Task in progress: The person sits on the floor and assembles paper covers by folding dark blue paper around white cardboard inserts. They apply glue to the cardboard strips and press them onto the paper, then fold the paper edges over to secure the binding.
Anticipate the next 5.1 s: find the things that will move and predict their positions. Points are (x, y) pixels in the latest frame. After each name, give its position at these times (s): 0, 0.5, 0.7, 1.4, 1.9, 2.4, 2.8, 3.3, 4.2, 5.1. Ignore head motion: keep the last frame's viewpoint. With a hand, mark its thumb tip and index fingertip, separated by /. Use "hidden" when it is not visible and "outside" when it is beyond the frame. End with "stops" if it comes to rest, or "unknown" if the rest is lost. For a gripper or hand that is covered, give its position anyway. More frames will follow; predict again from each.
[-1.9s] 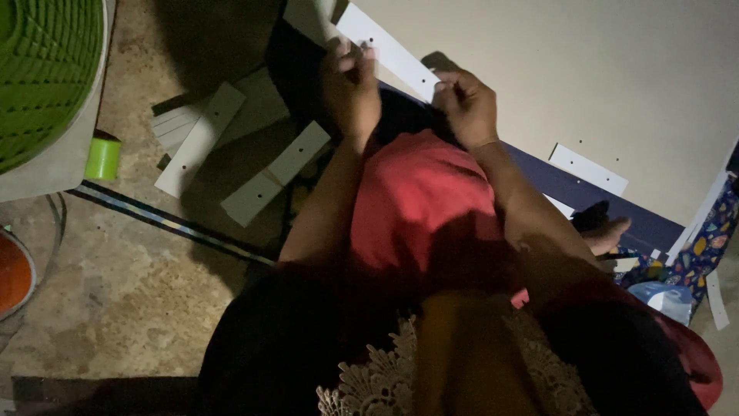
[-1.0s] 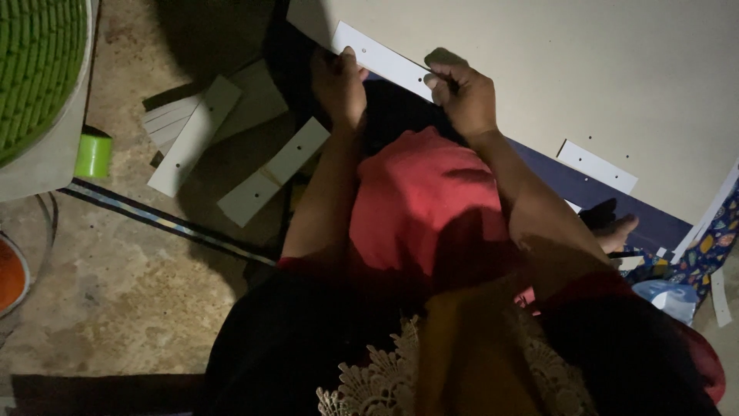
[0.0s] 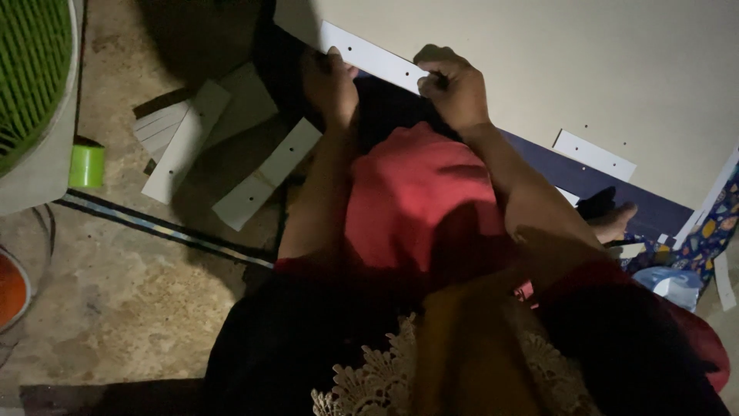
left hand: (331, 51)/(315, 43) (332, 50)/(315, 40) (331, 50)/(314, 42) (331, 50)/(316, 43) (331, 52)/(305, 40) (391, 86)/(378, 61) (392, 93)/(385, 58) (398, 101)/(400, 60) (361, 61)/(353, 50) (389, 76)/(361, 37)
right hand: (421, 81)/(416, 69) (423, 83)/(418, 79) (425, 81)/(417, 76) (422, 85)/(408, 70) (420, 87)/(408, 70) (416, 85)/(405, 71) (411, 81)/(419, 60) (414, 91)/(423, 58) (411, 101)/(417, 62) (423, 91)/(427, 68)

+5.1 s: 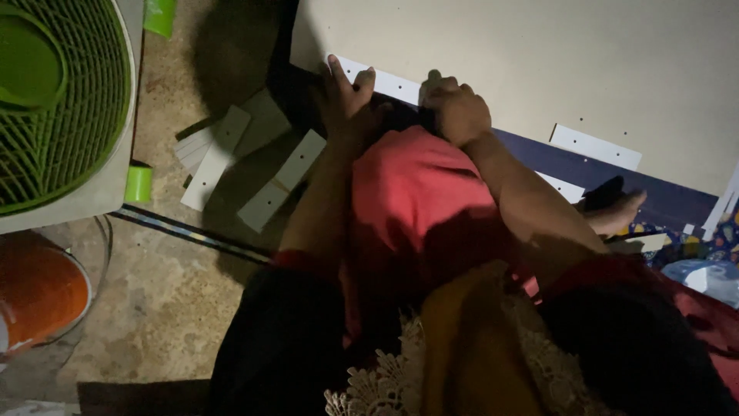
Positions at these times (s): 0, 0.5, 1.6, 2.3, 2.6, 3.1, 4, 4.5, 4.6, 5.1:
white cardboard strip with two holes: (380, 82) (381, 87) (389, 93) (382, 59) (382, 59) (382, 59) outside outside outside outside
navy POLO paper sheet with beige back: (537, 64) (537, 64) (537, 64) (537, 64) (540, 6) outside (729, 31) (651, 85) (644, 84) (665, 86)
left hand: (396, 105)/(370, 74) (389, 112)/(379, 77) (383, 119)/(369, 77) (488, 82)/(482, 48) (542, 146)/(555, 105) (535, 143)/(561, 94) (683, 188)/(651, 176) (621, 217)/(600, 176) (610, 222)/(601, 186) (630, 209)/(608, 167)
right hand: (428, 115)/(431, 94) (428, 118)/(420, 81) (443, 115)/(437, 104) (695, 191)/(689, 185) (663, 169)/(649, 165) (693, 117)/(685, 118) outside (730, 261)/outside outside (720, 254)/outside

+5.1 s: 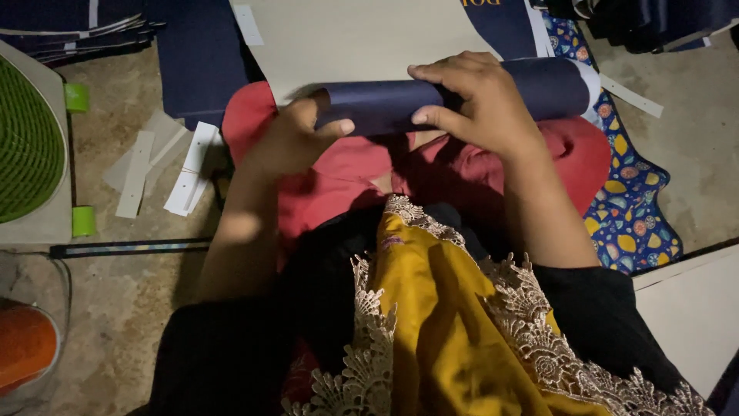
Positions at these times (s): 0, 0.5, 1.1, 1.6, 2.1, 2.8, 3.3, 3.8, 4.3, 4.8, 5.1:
navy POLO paper sheet with beige back: (398, 58) (404, 49) (380, 65) (394, 75) (391, 75) (394, 67) (393, 69) (394, 71) (391, 77) stops
left hand: (352, 119)/(353, 108) (327, 99)/(324, 97) (319, 130)/(293, 82) (288, 116)/(289, 110) (291, 120)/(283, 109) (300, 109)/(291, 133) (301, 120)/(312, 123) (306, 115)/(322, 120) (282, 102)/(283, 126) (363, 123)/(368, 118) (345, 117)/(357, 120)
right hand: (413, 119)/(413, 73) (399, 107)/(408, 63) (367, 119)/(372, 90) (396, 129)/(396, 96) (390, 124)/(389, 103) (404, 121)/(401, 108) (390, 123)/(387, 112) (331, 116)/(339, 118) (388, 119)/(393, 118) (386, 123)/(390, 119) (411, 136)/(416, 113)

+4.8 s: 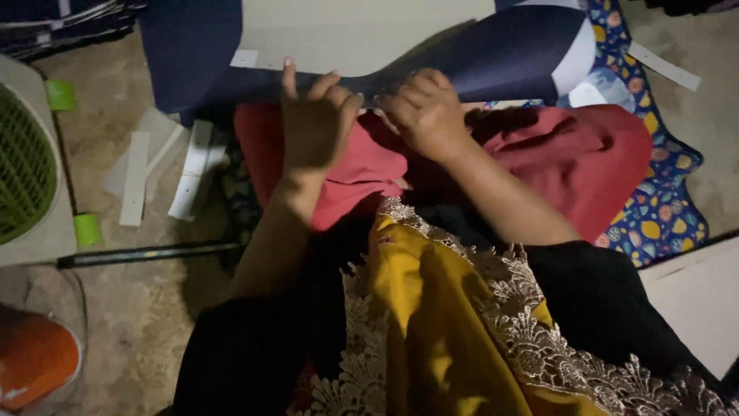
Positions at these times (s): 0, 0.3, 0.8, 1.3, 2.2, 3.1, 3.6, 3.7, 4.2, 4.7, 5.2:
navy POLO paper sheet with beige back: (381, 44) (377, 48) (373, 48) (373, 47) (367, 43) (383, 41) (375, 25) (370, 30) (372, 33) (352, 34) (361, 26)
left hand: (352, 103)/(358, 97) (333, 98)/(345, 101) (324, 92)/(333, 96) (362, 105)/(367, 95) (361, 87)/(359, 88) (339, 78)/(356, 85) (346, 75)/(350, 88) (348, 77)/(353, 87) (379, 95)/(383, 98) (350, 86)/(357, 91) (402, 97)/(404, 97)
right hand: (378, 103)/(382, 98) (406, 118)/(411, 91) (404, 109)/(409, 93) (404, 106)/(404, 99) (500, 85)/(504, 86) (569, 81)/(568, 84) (543, 80)/(545, 85) (512, 86)/(513, 88) (398, 91)/(406, 98) (555, 87)/(566, 94) (513, 98)/(546, 58)

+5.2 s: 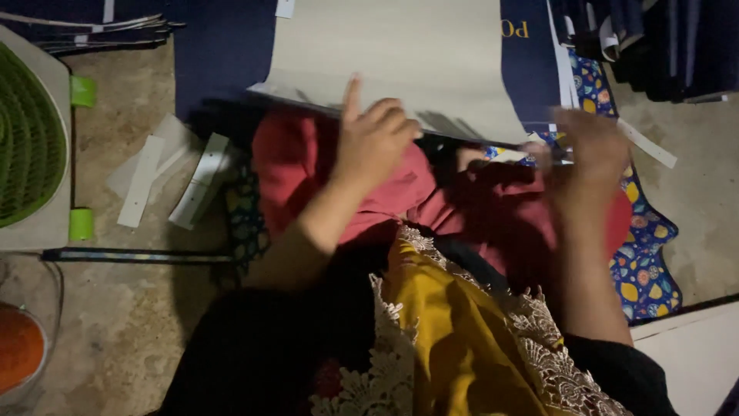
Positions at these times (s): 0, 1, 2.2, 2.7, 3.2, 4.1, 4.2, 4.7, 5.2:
white cardboard strip with two holes: (285, 7) (294, 33) (203, 53) (315, 115) (282, 128) (282, 90) (286, 88) (310, 79) (341, 67)
navy POLO paper sheet with beige back: (390, 67) (403, 85) (351, 55) (347, 75) (361, 74) (373, 70) (370, 66) (382, 63) (419, 69)
left hand: (417, 133)/(419, 133) (348, 155)/(346, 157) (420, 131)/(421, 128) (399, 134)/(414, 126) (450, 137)/(450, 141) (324, 123)/(324, 112) (282, 109)/(286, 96) (238, 79)/(226, 47) (351, 82)/(360, 74)
right hand: (518, 147)/(549, 117) (526, 140)/(517, 148) (537, 128)/(531, 123) (613, 119)/(627, 106) (489, 137)/(482, 126) (380, 149)/(379, 133) (379, 148)/(378, 138) (409, 150)/(395, 147) (370, 128)/(374, 89)

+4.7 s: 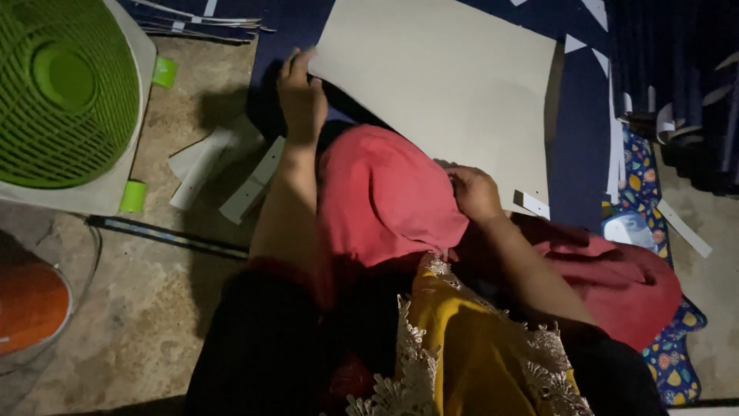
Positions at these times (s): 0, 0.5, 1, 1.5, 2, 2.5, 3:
white cardboard strip with two holes: (387, 95) (425, 91) hidden hidden hidden hidden hidden
navy POLO paper sheet with beige back: (450, 92) (501, 107) (647, 136) (592, 157) (563, 139) (514, 151) (506, 154)
left hand: (313, 81)/(308, 49) (434, 106)/(445, 101) (465, 140)/(460, 73) (479, 143)/(466, 57) (479, 179)/(489, 100) (469, 187)/(510, 141) (471, 188)/(509, 151)
right hand: (454, 179)/(441, 173) (436, 152)/(449, 117) (730, 196)/outside (652, 211)/(659, 180) (672, 156)/(686, 127) (608, 167)/(617, 178) (596, 174)/(613, 181)

